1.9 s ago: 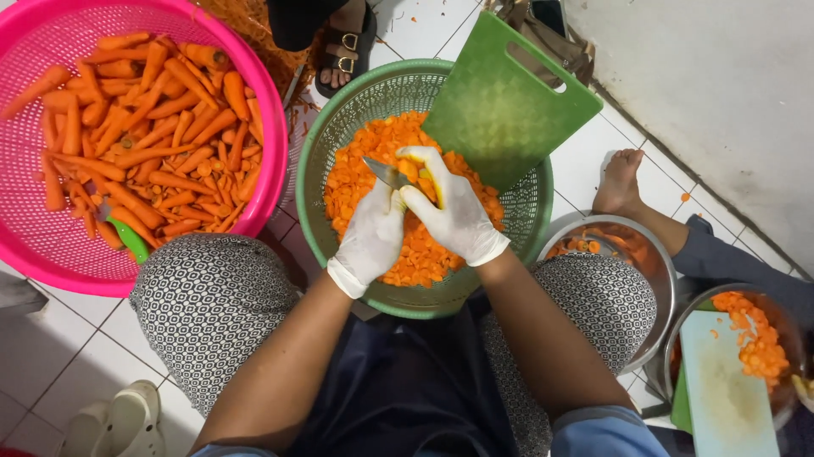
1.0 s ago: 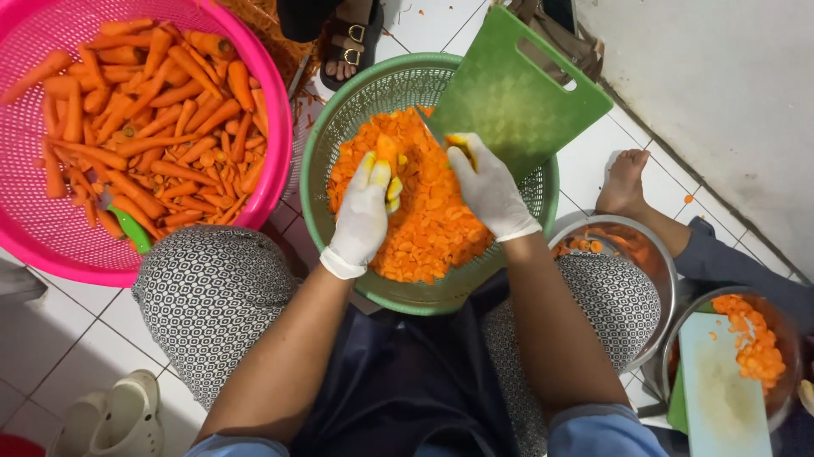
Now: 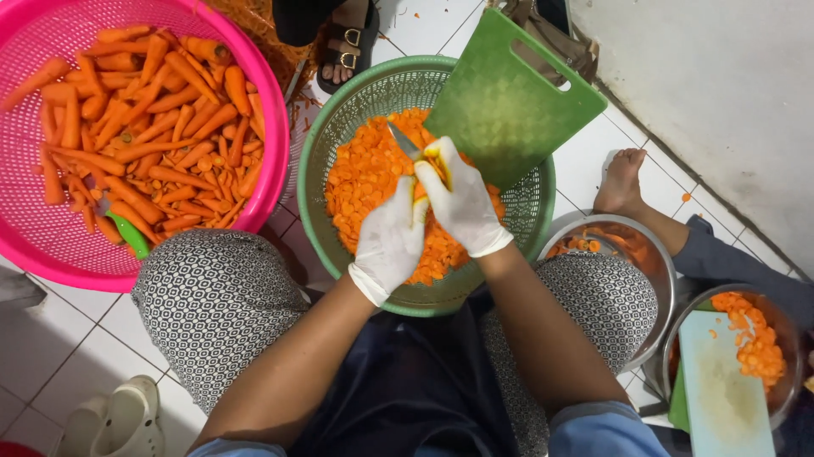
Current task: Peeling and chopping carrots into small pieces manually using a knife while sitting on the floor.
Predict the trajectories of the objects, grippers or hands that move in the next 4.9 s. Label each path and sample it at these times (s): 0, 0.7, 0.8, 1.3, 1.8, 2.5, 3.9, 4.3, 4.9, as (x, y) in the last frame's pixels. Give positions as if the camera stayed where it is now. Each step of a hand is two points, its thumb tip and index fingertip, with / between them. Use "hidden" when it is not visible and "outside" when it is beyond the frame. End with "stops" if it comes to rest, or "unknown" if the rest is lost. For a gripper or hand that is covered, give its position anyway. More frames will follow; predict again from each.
small kitchen knife: (415, 154) (412, 156) (396, 175) (414, 154) (400, 174) (403, 177) (407, 168) (404, 170) (408, 160)
peeled carrot: (418, 190) (416, 189) (405, 169) (419, 191) (401, 158) (387, 179) (395, 187) (387, 178) (395, 184)
left hand: (421, 200)/(416, 185) (420, 202)/(411, 185) (410, 196)/(406, 182) (423, 203)/(415, 188) (398, 186)/(402, 188) (406, 187)/(408, 178) (423, 189)/(414, 180) (413, 181)/(402, 174) (417, 194)/(410, 180)
right hand: (412, 173)/(418, 158) (410, 174)/(420, 163) (398, 190)/(405, 151) (412, 172)/(421, 168) (403, 192)/(403, 140) (405, 194)/(407, 145) (414, 185)/(420, 163) (408, 184)/(414, 144) (417, 178)/(424, 159)

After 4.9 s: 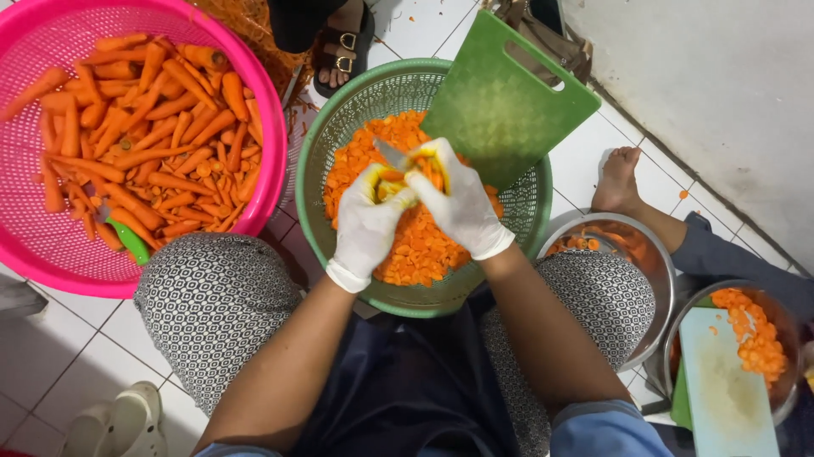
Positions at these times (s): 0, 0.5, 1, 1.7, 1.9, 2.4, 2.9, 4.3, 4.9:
small kitchen knife: (403, 163) (405, 170) (398, 181) (413, 153) (398, 177) (398, 178) (415, 154) (410, 165) (393, 187)
peeled carrot: (390, 187) (392, 189) (391, 168) (400, 188) (389, 170) (388, 192) (402, 191) (397, 186) (385, 169)
left hand: (413, 196)/(406, 183) (414, 197)/(408, 185) (404, 189)/(397, 168) (422, 200)/(414, 183) (406, 189)/(399, 168) (410, 192)/(404, 177) (427, 203)/(418, 182) (415, 205)/(408, 192) (399, 191)/(392, 176)
right hand: (413, 180)/(419, 162) (410, 185)/(417, 163) (403, 193)/(407, 132) (413, 174)/(420, 158) (403, 192)/(410, 134) (404, 195)/(409, 146) (419, 168)/(422, 165) (414, 181)/(422, 174) (394, 202)/(395, 148)

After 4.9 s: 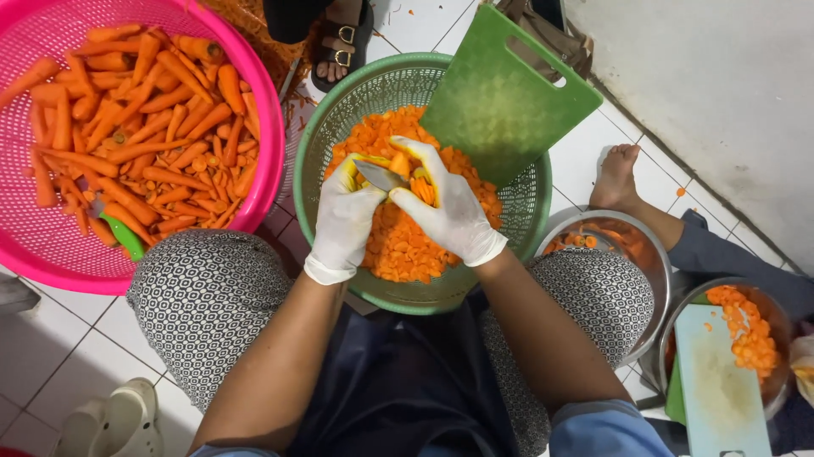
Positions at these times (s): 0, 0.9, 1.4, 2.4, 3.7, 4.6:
small kitchen knife: (389, 182) (385, 185) (388, 182) (379, 190) (394, 198) (408, 201)
peeled carrot: (380, 164) (374, 167) (374, 187) (370, 173) hidden hidden
left hand: (395, 186)/(388, 171) (396, 183)/(388, 174) (400, 200)/(395, 184) (390, 191)/(381, 179) (211, 187)/(206, 178) (231, 160)/(220, 148)
right hand: (390, 197)/(391, 142) (389, 200)/(391, 156) (393, 197)/(402, 176) (388, 207)/(388, 166) (389, 203)/(408, 191) (416, 200)/(406, 195)

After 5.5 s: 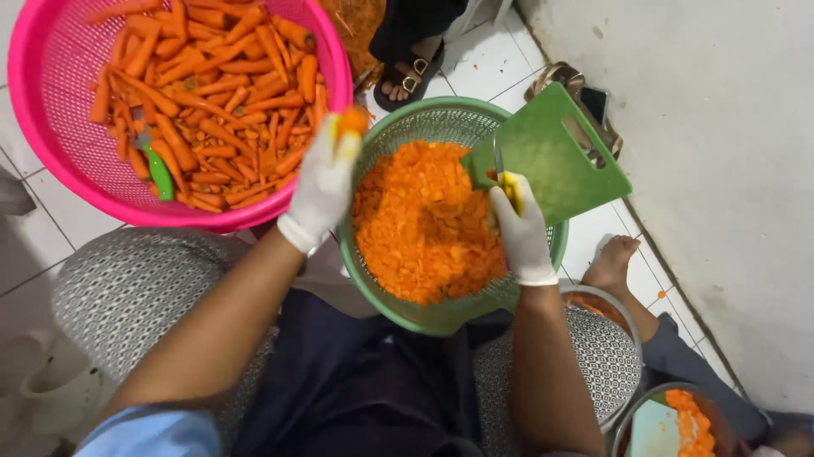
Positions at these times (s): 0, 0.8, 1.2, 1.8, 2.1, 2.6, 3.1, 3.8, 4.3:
small kitchen knife: (499, 170) (300, 137) (265, 113) (263, 98) (306, 116) (485, 187) (488, 187) stops
thick peeled carrot: (351, 124) (284, 130) (270, 142) (275, 153) (280, 139) (432, 160) (464, 183) (473, 192) (468, 186)
left hand: (349, 137)/(360, 119) (306, 145)/(283, 137) (287, 154)/(269, 142) (293, 161)/(276, 148) (293, 156)/(292, 138) (443, 169)/(441, 163) (480, 193)/(467, 177) (486, 206)/(476, 192) (484, 193)/(474, 185)
right hand: (493, 190)/(487, 181) (318, 157)/(288, 85) (290, 132)/(259, 108) (273, 103)/(273, 102) (328, 138)/(311, 128) (489, 205)/(467, 177) (494, 202)/(490, 156) (493, 204)/(488, 179) (496, 203)/(491, 160)

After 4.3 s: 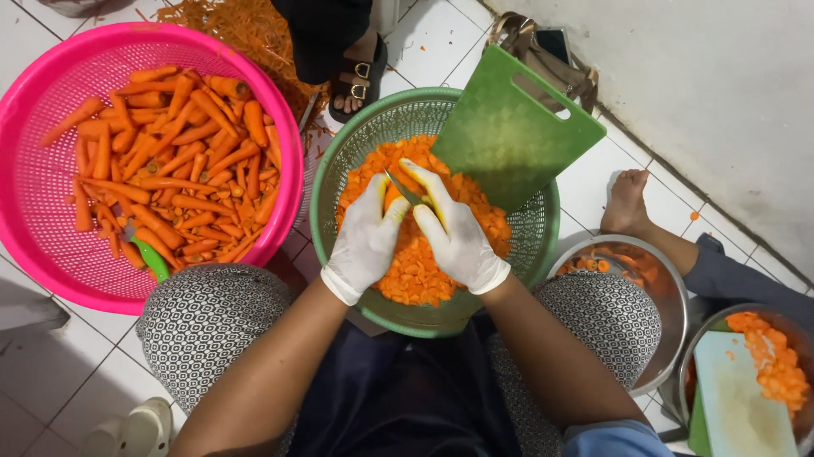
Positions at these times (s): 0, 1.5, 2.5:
thick peeled carrot: (394, 197) (397, 206) (416, 211)
left hand: (410, 201)/(404, 192) (412, 211)/(405, 204) (425, 223)/(411, 209)
right hand: (421, 209)/(403, 166) (421, 216)/(410, 182) (422, 197)/(418, 183)

